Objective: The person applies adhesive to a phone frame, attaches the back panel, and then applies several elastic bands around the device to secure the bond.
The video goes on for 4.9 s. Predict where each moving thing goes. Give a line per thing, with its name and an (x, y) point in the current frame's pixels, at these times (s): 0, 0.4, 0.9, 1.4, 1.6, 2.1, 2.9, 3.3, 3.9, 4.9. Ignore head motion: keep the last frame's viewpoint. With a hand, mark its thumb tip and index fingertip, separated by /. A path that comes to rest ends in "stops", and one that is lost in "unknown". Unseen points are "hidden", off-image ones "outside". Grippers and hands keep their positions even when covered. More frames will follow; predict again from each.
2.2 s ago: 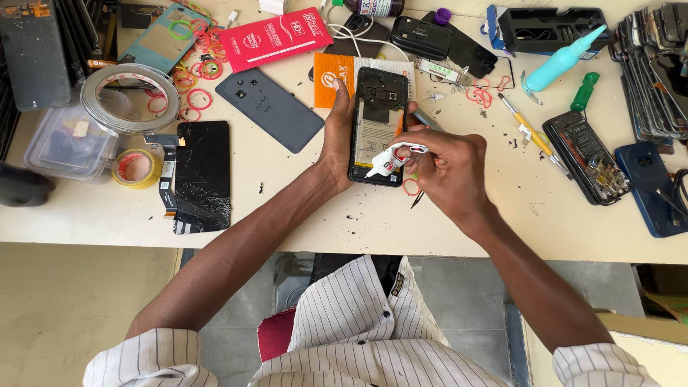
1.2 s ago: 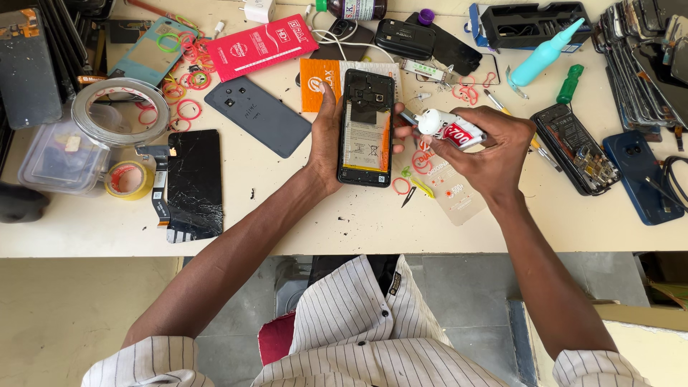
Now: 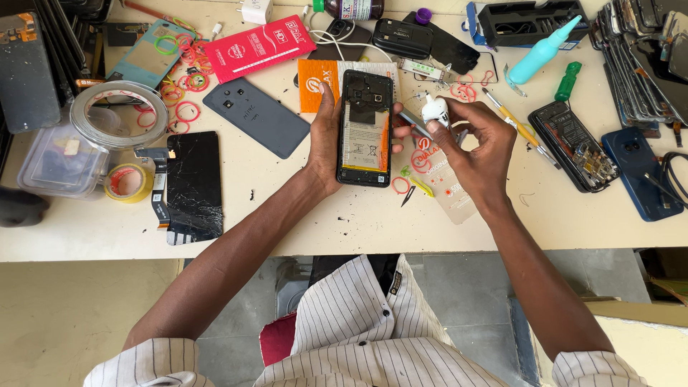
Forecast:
black smartphone: (364, 128) (365, 128) (366, 128) (361, 144) (362, 114) (365, 116) (364, 114) (365, 141) (360, 127) (355, 137)
white and red glue tube: (437, 117) (442, 124) (448, 118) (455, 141) stops
phone back panel: (256, 117) (256, 117) (256, 117) (256, 117) (250, 114) (253, 109) (228, 78) (251, 70) (444, 48) (423, 73)
left hand: (318, 85)/(384, 86) (318, 85)/(384, 88) (320, 86)/(385, 88) (329, 92)/(377, 102) (331, 94)/(374, 90) (337, 99)/(372, 111) (341, 103)/(377, 112) (336, 98)/(377, 105) (320, 91)/(374, 84) (304, 89)/(348, 76)
right hand: (431, 125)/(438, 103) (435, 131)/(443, 113) (440, 124)/(449, 106) (331, 123)/(324, 87) (262, 138)/(284, 95) (272, 135)/(266, 89) (266, 97)/(256, 81) (280, 91)/(276, 75) (477, 49)/(441, 31) (455, 73)/(419, 65)

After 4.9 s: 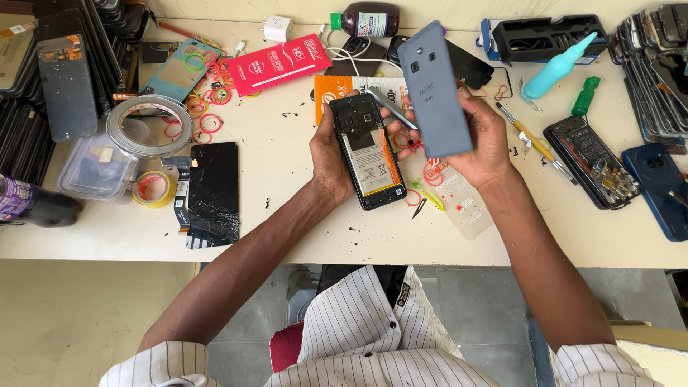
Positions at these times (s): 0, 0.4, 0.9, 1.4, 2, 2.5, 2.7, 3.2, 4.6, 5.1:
black smartphone: (368, 151) (364, 145) (365, 146) (359, 150) (364, 146) (365, 145) (365, 145) (365, 144) (389, 161) (401, 145)
phone back panel: (434, 89) (420, 104) (400, 119) (375, 133) (367, 140) (366, 141) (365, 141) (364, 141) (389, 161) (401, 145)
left hand: (320, 105)/(362, 93) (310, 105)/(348, 81) (312, 109)/(347, 85) (316, 109)/(348, 86) (317, 110)/(352, 87) (318, 110)/(352, 88) (318, 111)/(352, 87) (326, 106)/(354, 85) (375, 119)/(393, 125) (387, 134)/(397, 121)
right hand: (466, 90)/(431, 82) (429, 110)/(418, 91) (400, 139)/(400, 99) (367, 160)/(364, 121) (357, 165)/(354, 127) (357, 167)/(352, 129) (356, 167)/(351, 128) (353, 170)/(351, 130) (416, 104)/(411, 107) (430, 103)/(425, 105)

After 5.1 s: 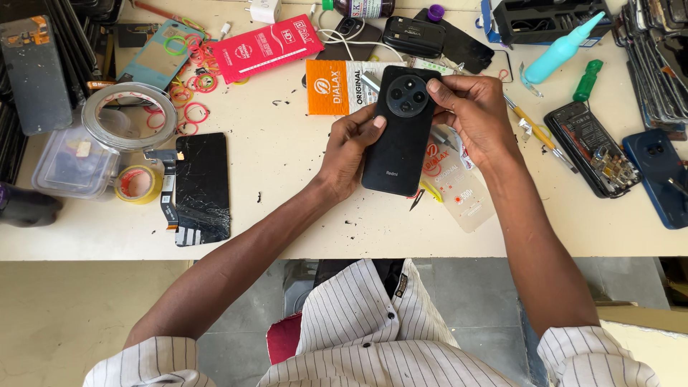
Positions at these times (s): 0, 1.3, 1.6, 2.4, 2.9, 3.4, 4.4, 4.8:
black smartphone: (400, 131) (397, 101) (393, 98) (398, 102) (372, 119) (386, 138) (380, 124) (373, 121)
phone back panel: (400, 131) (397, 101) (393, 98) (398, 102) (372, 119) (386, 138) (380, 124) (373, 121)
left hand: (385, 119)/(395, 105) (398, 153)/(366, 82) (395, 154)/(360, 78) (389, 136)/(365, 84) (372, 100)/(389, 85) (394, 136)/(408, 112) (368, 99)/(392, 85) (358, 90)/(401, 90)
right hand: (430, 85)/(425, 88) (419, 116)/(419, 107) (420, 135)/(410, 112) (417, 127)/(410, 119) (386, 146)/(388, 141) (424, 136)/(420, 55) (408, 119)/(405, 72) (385, 215)/(376, 173)

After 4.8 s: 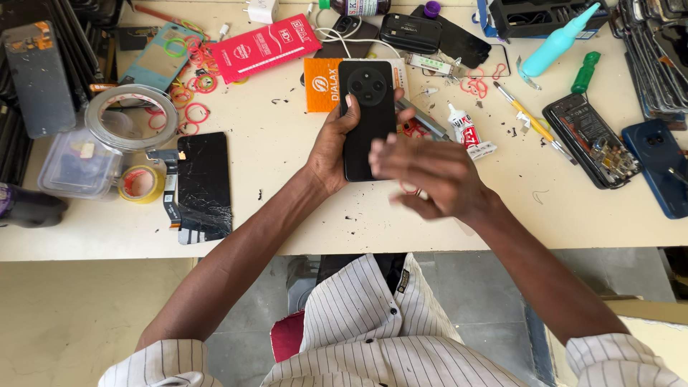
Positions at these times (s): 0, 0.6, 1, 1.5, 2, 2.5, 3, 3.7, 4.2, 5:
black smartphone: (369, 120) (382, 124) (371, 121) (379, 142) (381, 147) (375, 138) (367, 134) (372, 142) (357, 130) (363, 135)
left hand: (353, 89)/(396, 89) (364, 99)/(385, 103) (384, 94)/(394, 85) (377, 111)/(412, 118) (380, 112)/(422, 124) (333, 84)/(407, 91) (321, 82)/(398, 84) (325, 87)/(408, 98) (306, 82)/(387, 77) (314, 81)/(389, 81)
right hand: (382, 212)/(373, 171) (395, 136)/(393, 126) (365, 160)/(378, 132) (429, 95)/(422, 84) (421, 106)/(415, 98) (396, 150)/(405, 80) (364, 191)/(406, 77) (395, 112)/(386, 84) (359, 189)/(396, 66) (385, 130)/(408, 60)

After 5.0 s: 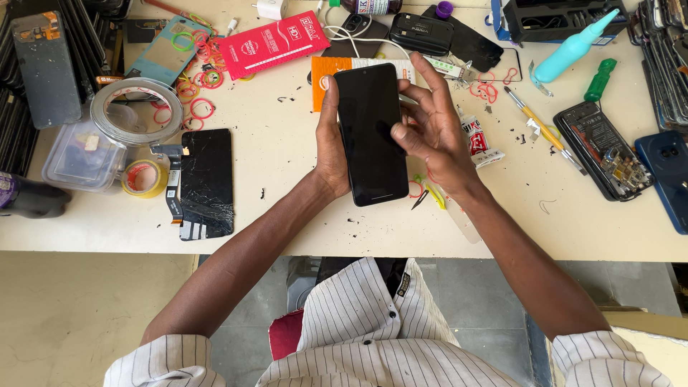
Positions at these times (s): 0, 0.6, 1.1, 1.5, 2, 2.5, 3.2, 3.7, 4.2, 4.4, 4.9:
black smartphone: (371, 134) (379, 142) (364, 128) (365, 114) (364, 174) (357, 175) (364, 190) (337, 183) (364, 190) (373, 198) (354, 199)
green rubber band: hidden hidden hidden hidden hidden (415, 169) (428, 138) (463, 120) (444, 118) (471, 102) (398, 150)
left hand: (323, 79)/(399, 80) (331, 86)/(417, 102) (351, 86)/(392, 80) (338, 75)/(377, 56) (401, 133)/(432, 154) (382, 125)/(400, 147) (381, 131)/(415, 144) (340, 121)/(382, 129) (390, 146)/(407, 154) (417, 175)/(418, 188) (408, 171)/(407, 114)
right hand: (394, 131)/(419, 59) (418, 106)/(411, 72) (434, 91)/(421, 78) (394, 148)/(390, 131) (399, 130)/(398, 101) (424, 171)/(419, 161) (429, 146)/(417, 139) (539, 123)/(537, 122) (491, 127)/(476, 100) (462, 117)/(452, 103) (406, 174)/(413, 163)

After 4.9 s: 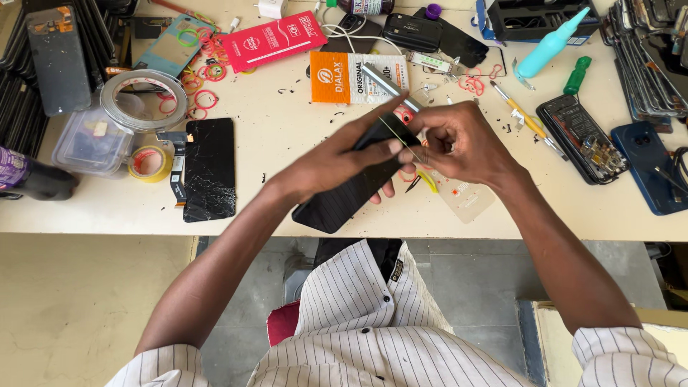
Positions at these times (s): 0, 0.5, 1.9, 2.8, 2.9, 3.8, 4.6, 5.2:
black smartphone: (355, 175) (338, 153) (351, 162) (342, 174) (345, 174) (374, 175) (352, 168) (374, 196)
green rubber band: (396, 133) (377, 103) (407, 133) hidden hidden (395, 120) (377, 108) (402, 136)
left hand: (405, 144)/(404, 95) (353, 83)/(393, 116) (380, 101)/(395, 130) (406, 160)/(397, 98) (403, 154)/(407, 89) (401, 115)/(413, 143) (346, 86)/(405, 85) (371, 105)/(425, 97)
right hand: (404, 155)/(410, 146) (441, 151)/(435, 159) (517, 155)/(461, 183) (418, 145)/(411, 133) (416, 145)/(420, 121) (420, 136)/(423, 126) (417, 141)/(422, 123) (421, 145)/(427, 132)

